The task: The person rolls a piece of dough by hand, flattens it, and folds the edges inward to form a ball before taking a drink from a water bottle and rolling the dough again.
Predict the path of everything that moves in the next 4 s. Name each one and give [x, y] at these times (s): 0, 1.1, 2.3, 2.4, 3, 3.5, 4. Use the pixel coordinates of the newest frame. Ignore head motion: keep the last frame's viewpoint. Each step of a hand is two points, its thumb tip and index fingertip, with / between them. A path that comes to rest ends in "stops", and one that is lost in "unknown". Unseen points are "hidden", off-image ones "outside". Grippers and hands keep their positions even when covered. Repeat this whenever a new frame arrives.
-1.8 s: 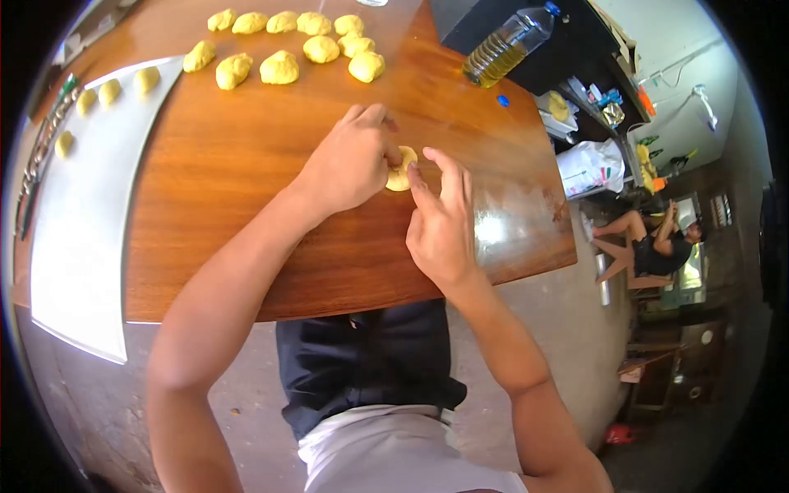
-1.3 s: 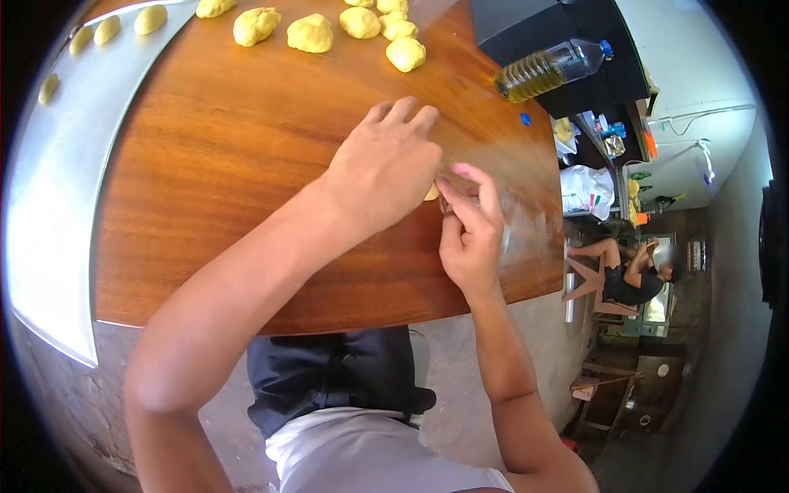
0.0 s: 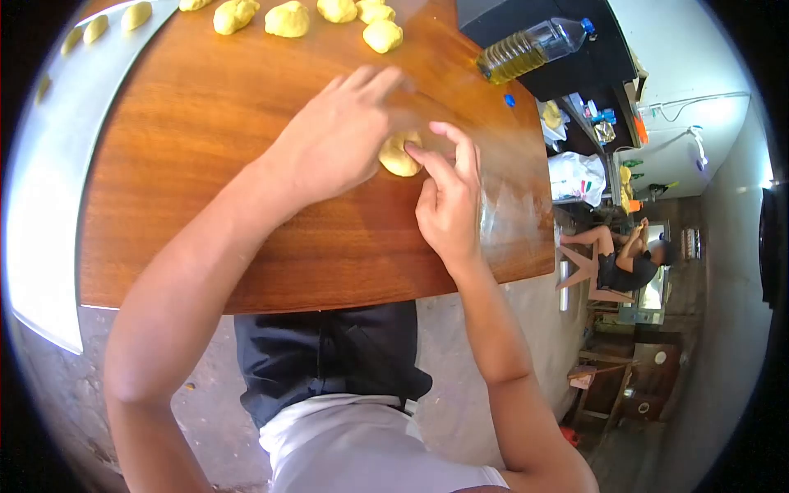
left hand: [371, 134]/[404, 126] [386, 130]/[413, 114] [358, 111]/[387, 98] [358, 104]/[384, 94] [364, 108]/[387, 98] [368, 123]/[394, 115] [370, 149]/[393, 148]
right hand: [436, 177]/[414, 146] [445, 177]/[435, 132] [530, 172]/[534, 127] [442, 182]/[407, 159] [422, 161]/[396, 133] [456, 177]/[433, 134] [438, 187]/[413, 145]

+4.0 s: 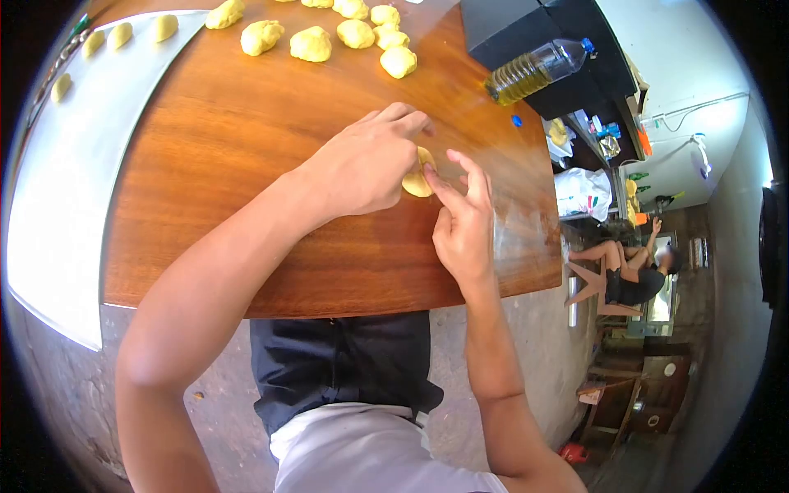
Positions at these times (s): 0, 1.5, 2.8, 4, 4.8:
yellow dough piece: [419, 173] [420, 174] [418, 189] [427, 175] [410, 168]
left hand: [390, 169]/[411, 168] [390, 172]/[413, 169] [408, 174]/[412, 172] [395, 171]/[421, 167] [414, 160]/[415, 146]
right hand: [452, 205]/[428, 166] [447, 206]/[430, 172] [432, 199]/[417, 168] [443, 200]/[434, 170] [442, 197]/[450, 178]

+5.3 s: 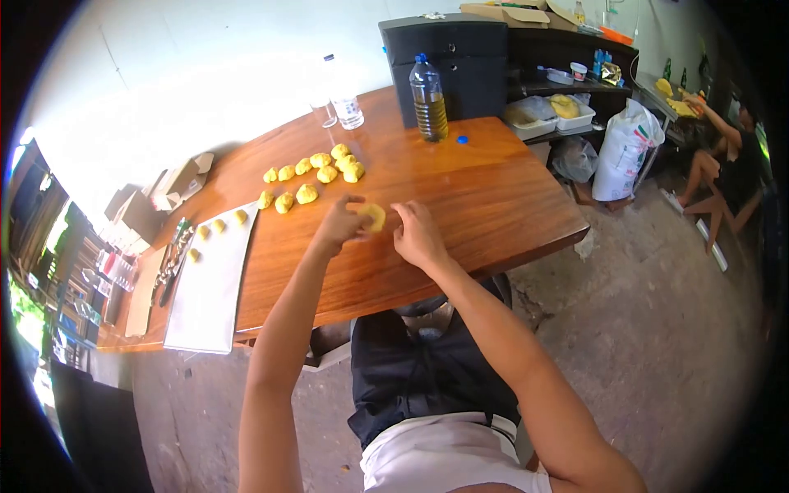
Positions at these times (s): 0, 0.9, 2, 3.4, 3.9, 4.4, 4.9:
yellow dough piece: [371, 218] [367, 234] stops
left hand: [368, 212]/[365, 202] [339, 227]/[345, 220] [343, 241]/[359, 226] [344, 260]/[363, 242] [353, 254]/[369, 236] [355, 242]/[365, 226] [343, 253]/[361, 234]
right hand: [399, 227]/[394, 209] [391, 240]/[370, 227] [385, 246]/[370, 234] [378, 243]/[378, 237] [383, 243]/[381, 231] [378, 243]/[375, 238] [379, 243]/[375, 236]

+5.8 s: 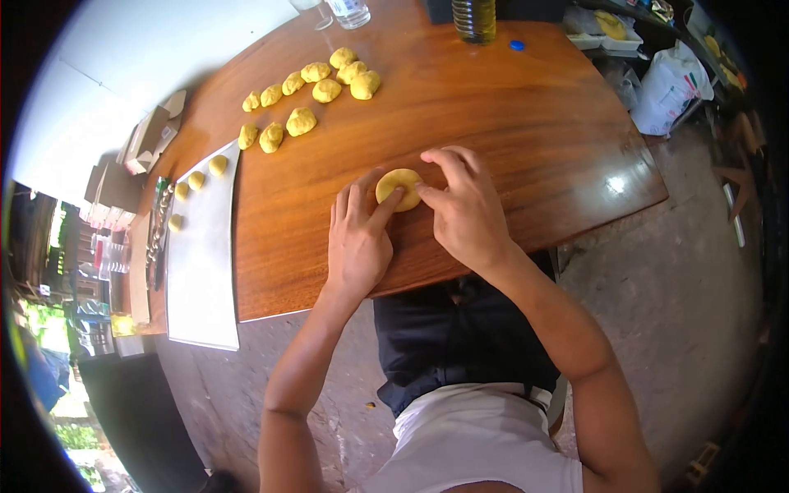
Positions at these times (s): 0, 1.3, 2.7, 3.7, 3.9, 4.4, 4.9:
yellow dough piece: [399, 189] [397, 191] [390, 195] [435, 166] [431, 170] [426, 170] [467, 176]
left hand: [377, 223]/[398, 191] [367, 207]/[382, 168] [355, 218]/[366, 173] [418, 195]/[433, 157] [386, 167]/[397, 132] [418, 190]/[443, 160] [463, 198]/[482, 149]
right hand: [436, 200]/[428, 189] [415, 203]/[403, 186] [409, 201]/[402, 181] [482, 172]/[476, 165] [482, 175]/[478, 169] [479, 176]/[473, 158] [507, 166]/[477, 144]

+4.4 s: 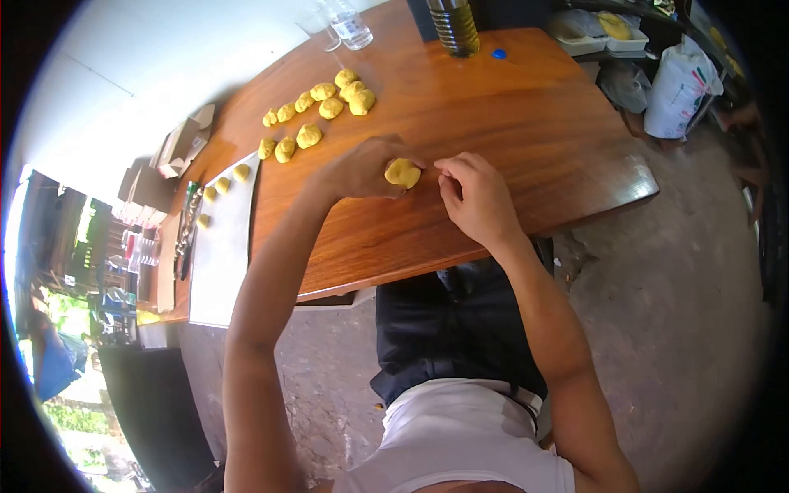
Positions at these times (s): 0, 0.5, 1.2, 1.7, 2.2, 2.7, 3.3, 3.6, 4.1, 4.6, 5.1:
yellow dough piece: [402, 174] [413, 174] [401, 195] [387, 193] [368, 221] [364, 223] [382, 197] [392, 205] [398, 196] [409, 210] [411, 211]
left hand: [398, 192]/[419, 165] [415, 194]/[428, 151] [434, 211]/[419, 173] [413, 184]/[385, 166] [398, 197]/[388, 180] [406, 204]/[386, 193] [417, 181]/[399, 167] [430, 187]/[414, 185] [425, 178]/[414, 173] [442, 184]/[427, 183] [444, 197]/[431, 190]
right hand: [445, 177]/[439, 162] [458, 165]/[436, 148] [482, 193]/[433, 165] [464, 200]/[419, 170] [454, 216]/[411, 175] [444, 226]/[413, 173] [456, 227]/[425, 180] [467, 227]/[425, 187] [477, 214]/[437, 181] [476, 215]/[438, 185] [477, 218]/[429, 185]

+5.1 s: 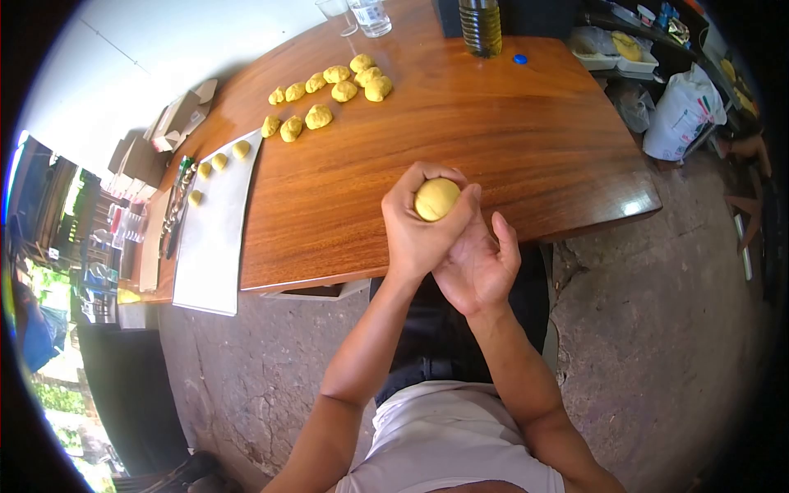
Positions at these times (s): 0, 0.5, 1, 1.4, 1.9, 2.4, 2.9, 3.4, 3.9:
yellow dough piece: [436, 200] [446, 174] [431, 177] [431, 176] [400, 175] [428, 170] [410, 176] [418, 177] [408, 181]
left hand: [471, 190]/[457, 181] [470, 198]/[453, 131] [421, 301]/[425, 283] [451, 324]/[454, 319] [454, 339]/[461, 337] [453, 338]/[462, 336] [454, 341]/[465, 338] [450, 340]/[462, 337] [444, 331]/[455, 331]
right hand: [501, 213]/[453, 176] [518, 206]/[514, 189] [443, 191]/[416, 148] [431, 197]/[417, 143] [393, 178]/[379, 161] [428, 196]/[430, 167] [424, 192]/[398, 171] [426, 190]/[411, 177] [397, 192]/[376, 169]

